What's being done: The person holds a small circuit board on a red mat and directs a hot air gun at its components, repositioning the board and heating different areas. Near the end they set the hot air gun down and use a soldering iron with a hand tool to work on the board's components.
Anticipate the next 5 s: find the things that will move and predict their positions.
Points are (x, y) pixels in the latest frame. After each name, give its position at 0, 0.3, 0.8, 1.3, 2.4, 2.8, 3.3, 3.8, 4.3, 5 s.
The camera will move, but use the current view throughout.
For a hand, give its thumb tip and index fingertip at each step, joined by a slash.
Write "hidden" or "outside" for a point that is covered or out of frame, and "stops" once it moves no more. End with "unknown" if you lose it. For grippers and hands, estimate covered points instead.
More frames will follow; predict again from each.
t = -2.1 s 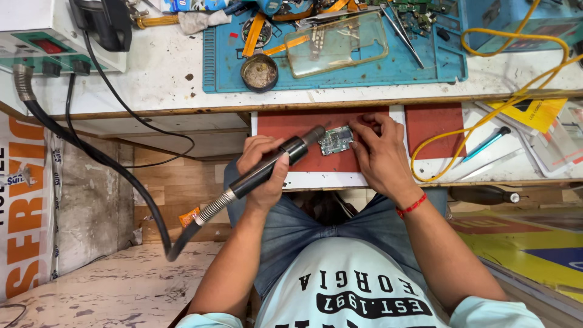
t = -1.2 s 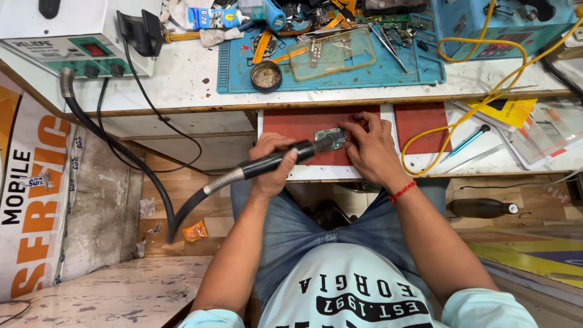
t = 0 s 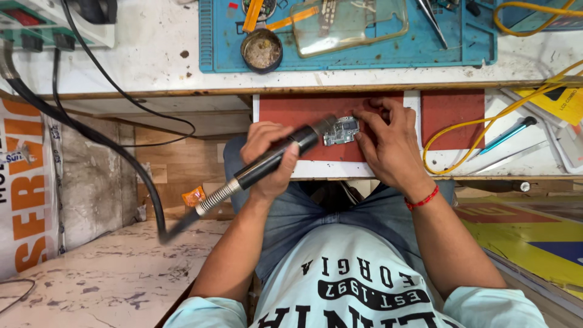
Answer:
black hot air gun: (276, 159) (274, 155) (273, 162) (272, 169) (273, 170) (266, 167) (261, 170) (259, 167) (264, 166) (273, 173)
left hand: (300, 149)/(292, 134) (298, 148)/(291, 132) (296, 155)/(289, 140) (293, 159)/(286, 145) (289, 156)/(282, 142) (284, 158)/(280, 145) (282, 161)/(276, 148) (278, 157)/(274, 145) (285, 157)/(278, 142) (292, 162)/(285, 147)

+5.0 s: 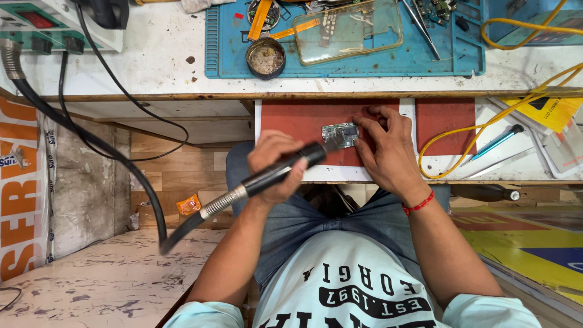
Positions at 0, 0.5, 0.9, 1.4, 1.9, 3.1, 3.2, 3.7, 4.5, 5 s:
black hot air gun: (284, 169) (278, 165) (283, 171) (286, 174) (281, 168) (270, 167) (275, 175) (264, 164) (270, 165) (284, 162)
left hand: (303, 159)/(296, 145) (300, 157)/(294, 142) (303, 161)/(297, 146) (305, 163)/(298, 147) (302, 156)/(294, 142) (293, 161)/(286, 147) (295, 164)/(289, 150) (283, 155)/(278, 140) (289, 154)/(285, 141) (303, 150)/(297, 138)
right hand: (358, 143)/(355, 119) (358, 144)/(355, 119) (357, 144)/(354, 120) (356, 144)/(354, 120) (357, 143)/(354, 120) (349, 145)/(349, 123) (349, 147)/(349, 124) (343, 136)/(343, 112) (348, 132)/(346, 110) (363, 131)/(359, 106)

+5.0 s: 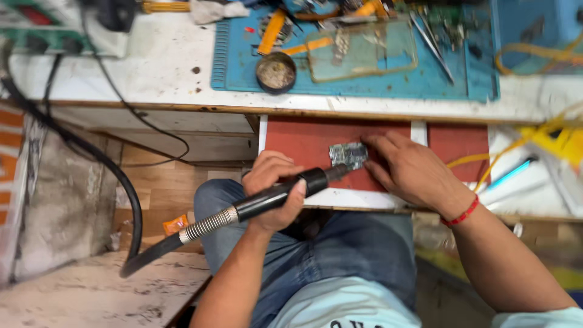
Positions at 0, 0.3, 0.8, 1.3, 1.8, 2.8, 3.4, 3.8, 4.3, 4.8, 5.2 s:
black hot air gun: (281, 195) (289, 181) (294, 175) (291, 179) (287, 178) (285, 189) (275, 183) (290, 192) (282, 190) (279, 187) (289, 191)
left hand: (304, 182)/(298, 168) (311, 169)/(304, 160) (316, 165)/(310, 157) (314, 168)/(308, 158) (310, 164)/(302, 154) (304, 171)/(297, 162) (299, 166)/(293, 156) (309, 173)/(303, 163) (307, 176)/(300, 165) (305, 171)/(298, 163) (311, 175)/(303, 165)
right hand: (369, 164)/(365, 137) (377, 158)/(366, 136) stops

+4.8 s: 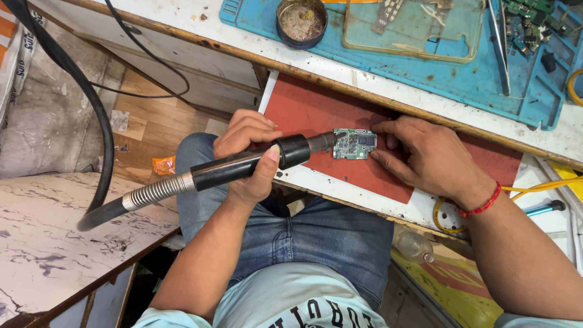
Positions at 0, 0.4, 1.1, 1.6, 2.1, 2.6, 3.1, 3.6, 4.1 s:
black hot air gun: (251, 164) (260, 171) (263, 170) (265, 168) (261, 167) (255, 154) (262, 157) (265, 150) (293, 171)
left hand: (283, 154)/(280, 142) (289, 160)/(285, 146) (287, 154)/(284, 142) (293, 154)/(286, 140) (287, 153)/(283, 139) (287, 143)/(282, 127) (293, 151)/(289, 134) (294, 143)/(290, 130) (320, 173)/(318, 144)

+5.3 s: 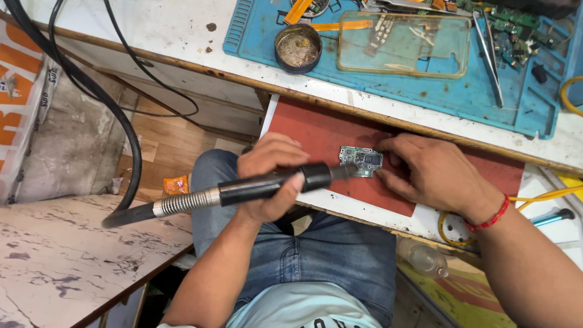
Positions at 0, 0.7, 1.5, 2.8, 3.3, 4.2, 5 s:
left hand: (300, 178)/(300, 158) (308, 169)/(303, 149) (310, 175)/(308, 158) (305, 175)/(301, 159) (307, 174)/(304, 158) (302, 173)/(299, 159) (302, 178)/(298, 162)
right hand: (382, 176)/(380, 149) (383, 175)/(379, 148) (388, 175)/(381, 148) (403, 209)/(419, 190) (385, 176)/(379, 141) (383, 175)/(379, 150) (383, 175)/(378, 147)

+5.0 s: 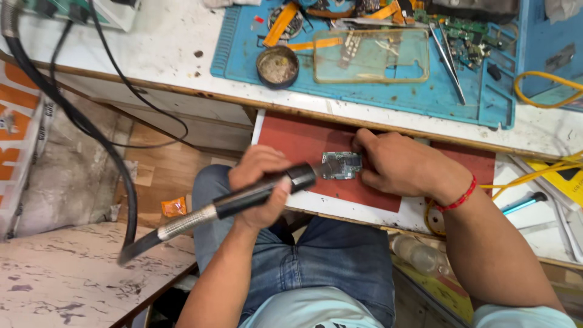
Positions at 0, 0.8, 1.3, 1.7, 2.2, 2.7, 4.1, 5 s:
black hot air gun: (265, 191) (260, 193) (257, 189) (260, 189) (262, 195) (257, 194) (259, 191) (262, 177)
left hand: (288, 180)/(284, 166) (284, 178)/(280, 166) (285, 178)/(279, 167) (283, 173)/(279, 163) (286, 185)/(282, 170) (278, 184)/(275, 171) (286, 181)/(284, 168) (287, 168)/(282, 154)
right hand: (365, 174)/(358, 148) (364, 173)/(357, 147) (365, 172)/(357, 146) (367, 171)/(361, 146) (362, 188)/(367, 158) (360, 184)/(364, 158) (366, 180)/(371, 155) (370, 179)/(373, 151)

